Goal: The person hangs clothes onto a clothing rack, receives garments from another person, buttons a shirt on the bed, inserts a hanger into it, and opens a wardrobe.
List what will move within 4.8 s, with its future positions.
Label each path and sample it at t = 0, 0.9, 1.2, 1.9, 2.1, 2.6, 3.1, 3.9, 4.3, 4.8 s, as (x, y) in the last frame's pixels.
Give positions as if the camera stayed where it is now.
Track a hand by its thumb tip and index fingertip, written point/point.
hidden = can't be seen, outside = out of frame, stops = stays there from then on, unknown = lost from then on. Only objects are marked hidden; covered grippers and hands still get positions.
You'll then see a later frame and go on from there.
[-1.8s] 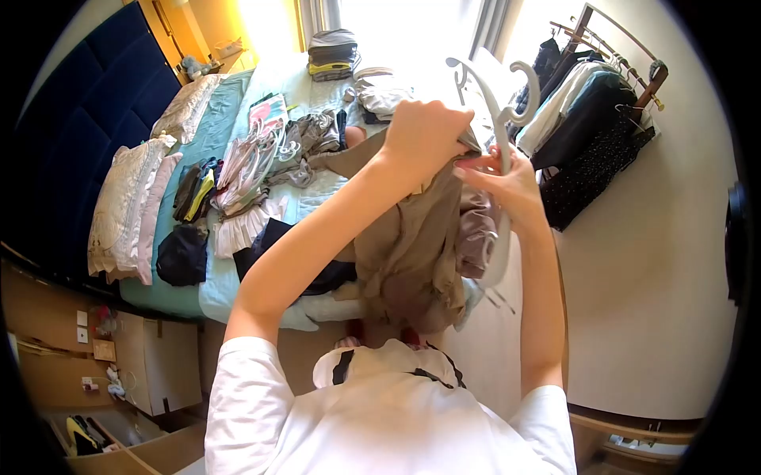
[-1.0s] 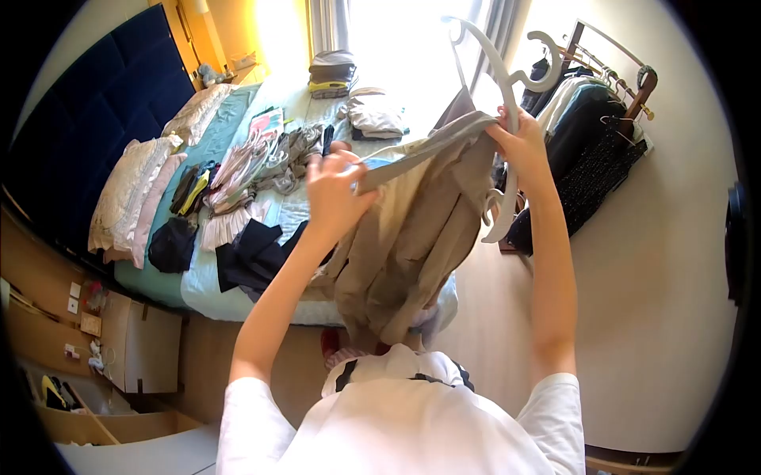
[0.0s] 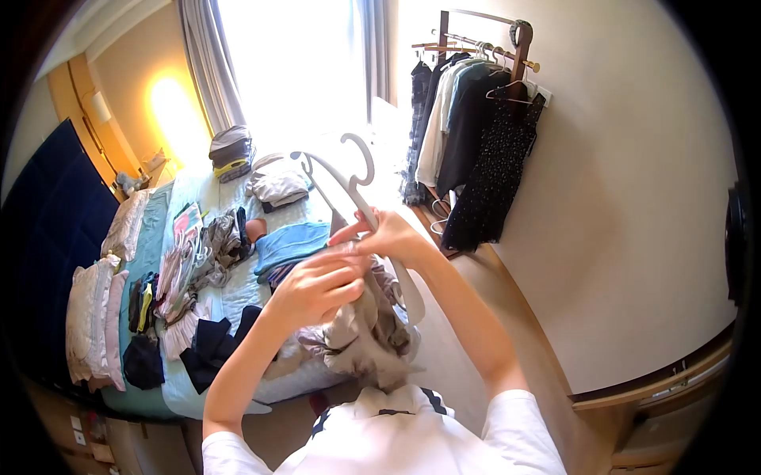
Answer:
khaki jacket: (363, 327) (342, 347) (357, 336) (378, 337) (356, 343) (297, 313) (423, 301) (605, 363) (638, 384) (667, 358)
white plastic hanger: (360, 204) (361, 264) (419, 249) (465, 197) (444, 219) (458, 274) (521, 362) (611, 455) (630, 436) (662, 409)
mauve trousers: (341, 226) (329, 287) (372, 281) (416, 249) (416, 270) (413, 350) (458, 402) (575, 458) (598, 443) (649, 402)
left hand: (341, 283)/(352, 281) (337, 346)/(322, 317) (310, 313)/(308, 302) (317, 329)/(325, 299) (290, 281)/(284, 261) (289, 221)/(283, 203) (399, 233)/(412, 215) (658, 308)/(649, 297) (664, 368)/(671, 360) (685, 369)/(692, 351)
right hand: (346, 247)/(352, 223) (363, 311)/(367, 284) (425, 294)/(424, 268) (466, 231)/(465, 224) (444, 278)/(445, 238) (478, 281)/(459, 301) (523, 371)/(502, 379) (611, 464)/(592, 466) (628, 444)/(615, 448) (662, 408)/(657, 406)

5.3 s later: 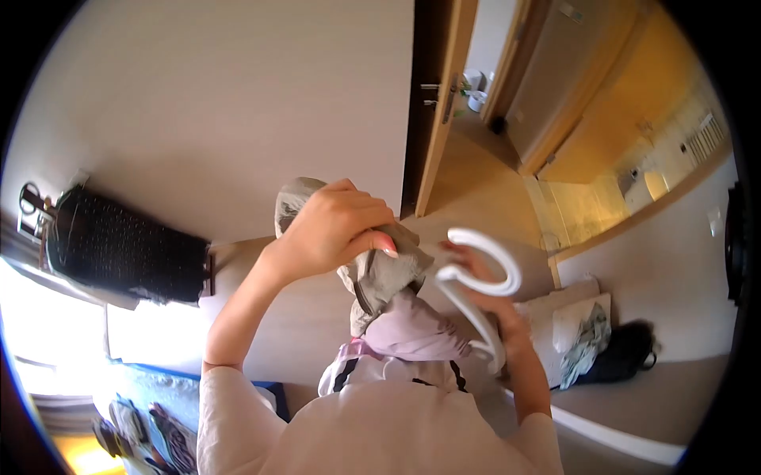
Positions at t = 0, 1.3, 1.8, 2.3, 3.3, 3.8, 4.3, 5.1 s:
khaki jacket: (371, 261) (149, 402) (102, 365) (82, 350) (77, 388) (78, 425) (126, 430) (134, 433)
white plastic hanger: (449, 285) (118, 365) (85, 336) (76, 342) (77, 403) (66, 428) (98, 424) hidden
mauve trousers: (413, 330) (131, 417) hidden hidden hidden hidden (118, 432) (123, 432)
left hand: (397, 248)/(383, 225) (127, 390)/(125, 393) (90, 354)/(76, 357) (89, 361)/(85, 360) (96, 404)/(97, 412) (85, 431)/(85, 441) (133, 416)/(135, 426) (136, 408)/(139, 412)
right hand: (447, 278)/(443, 244) (142, 341)/(129, 330) (104, 337)/(106, 337) (81, 344)/(82, 340) (60, 372)/(59, 369) (65, 412)/(69, 414) (100, 413)/(99, 409) (163, 450)/(168, 455)

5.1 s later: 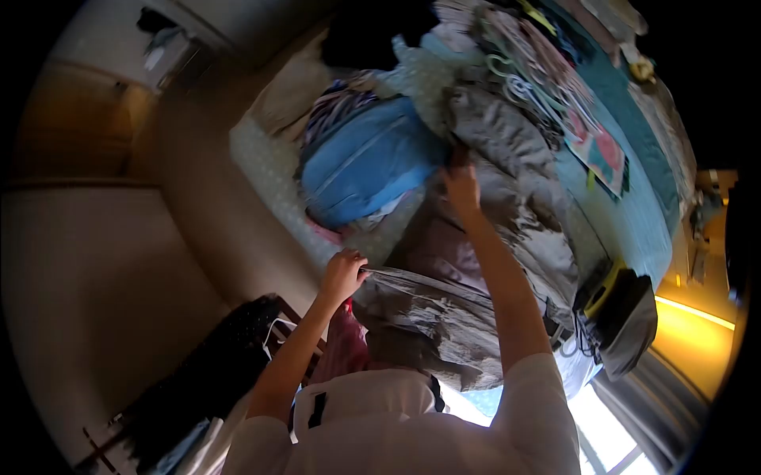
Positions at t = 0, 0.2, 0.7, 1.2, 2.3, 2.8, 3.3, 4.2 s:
khaki jacket: (482, 261) (467, 269) (462, 290) (465, 301) (473, 304) (475, 314) (465, 303) (475, 319)
left hand: (367, 273)/(363, 259) (365, 272)/(360, 264) (364, 272)/(363, 263) (390, 273)/(388, 265) (416, 291)/(412, 287) (409, 290)/(411, 286) (413, 293)/(410, 293) (419, 304)/(419, 295)
right hand: (447, 182)/(445, 167) (458, 176)/(460, 178) (440, 247)/(431, 239) (413, 288)/(413, 282) (421, 279)/(426, 277) (430, 295)/(433, 294) (429, 288)/(429, 291) (439, 307)/(437, 298)

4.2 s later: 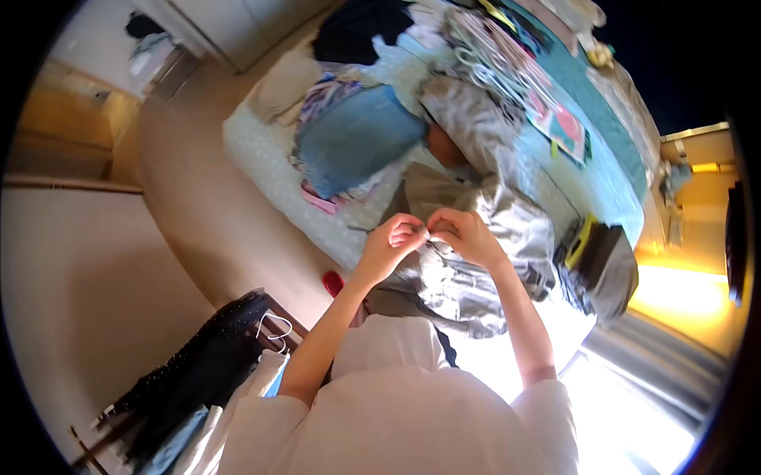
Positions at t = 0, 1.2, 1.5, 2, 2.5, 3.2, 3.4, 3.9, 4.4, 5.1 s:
khaki jacket: (470, 237) (470, 232) (471, 232) (494, 239) (494, 252) (513, 256) (506, 253) (498, 252) (452, 235) (150, 402)
white plastic hanger: hidden (542, 287) (542, 287) (542, 287) (542, 287) (542, 287) (542, 287) (542, 287) (533, 292) (418, 352)
left hand: (420, 230)/(418, 226) (406, 233)/(408, 225) (409, 241)/(412, 235) (392, 214)/(404, 225) (403, 224)/(402, 236) (415, 238)/(407, 241) (399, 230)/(394, 229) (363, 202)/(361, 201) (300, 234)/(296, 223) (190, 448)/(126, 443)
right hand: (438, 230)/(435, 222) (435, 236)/(436, 229) (429, 235)/(432, 229) (422, 227)/(424, 220) (421, 265)/(434, 243) (423, 262)/(428, 257) (429, 255)/(428, 256) (552, 299)/(554, 303) (518, 291)/(524, 293) (226, 328)/(217, 292)

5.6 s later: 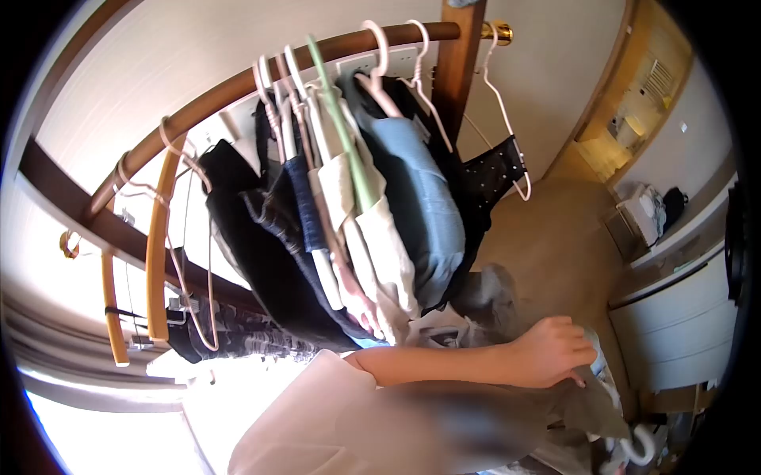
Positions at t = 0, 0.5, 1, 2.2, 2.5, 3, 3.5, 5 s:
khaki jacket: (535, 398) (581, 327) (533, 356) (444, 207) (431, 215) (449, 245) stops
white plastic hanger: (625, 446) (674, 365) (588, 347) (423, 47) (453, 82) hidden hidden hidden
left hand: (571, 386)/(578, 360) (514, 300)/(507, 275) (479, 209)/(451, 203) (370, 314)/(361, 298) (448, 396)/(455, 386) (568, 404)/(578, 399) (614, 380)/(618, 378) (664, 170)/(664, 170)
right hand: (617, 452)/(630, 447) (664, 409)/(676, 397) (587, 426)/(594, 414) (457, 151)/(471, 117) (430, 183)/(468, 141) (559, 433)/(570, 436) (593, 390)/(601, 389) (681, 201)/(683, 193)

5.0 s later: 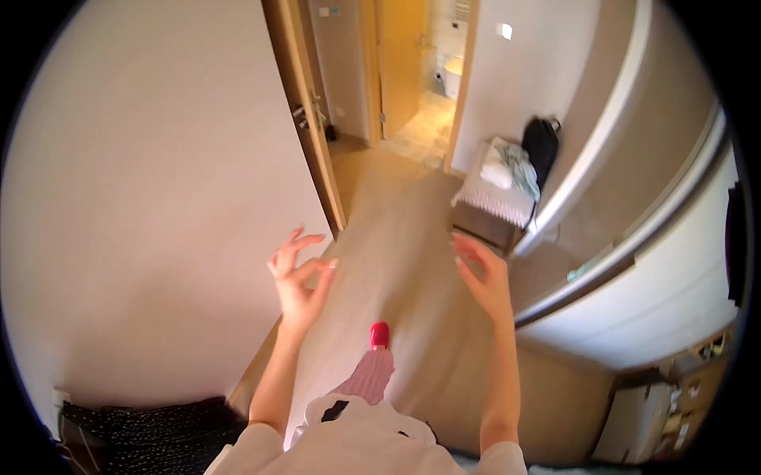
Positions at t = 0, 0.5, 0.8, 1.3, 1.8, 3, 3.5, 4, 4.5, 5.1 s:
cream buttoned shirt: hidden hidden hidden (310, 43) (337, 69) (484, 171) (410, 330) (337, 474) outside hidden
left hand: (331, 264)/(329, 268) (338, 131)/(335, 128) (364, 96)/(361, 90) (336, 79)/(335, 77) (360, 96)/(357, 94) (468, 185)/(448, 197) (427, 357)/(423, 372) outside outside unknown
right hand: (460, 260)/(461, 235) (414, 127)/(411, 123) (410, 78)/(408, 72) (347, 65)/(347, 58) (325, 52)/(322, 48) (469, 167)/(452, 173) (372, 275)/(365, 287) outside outside unknown

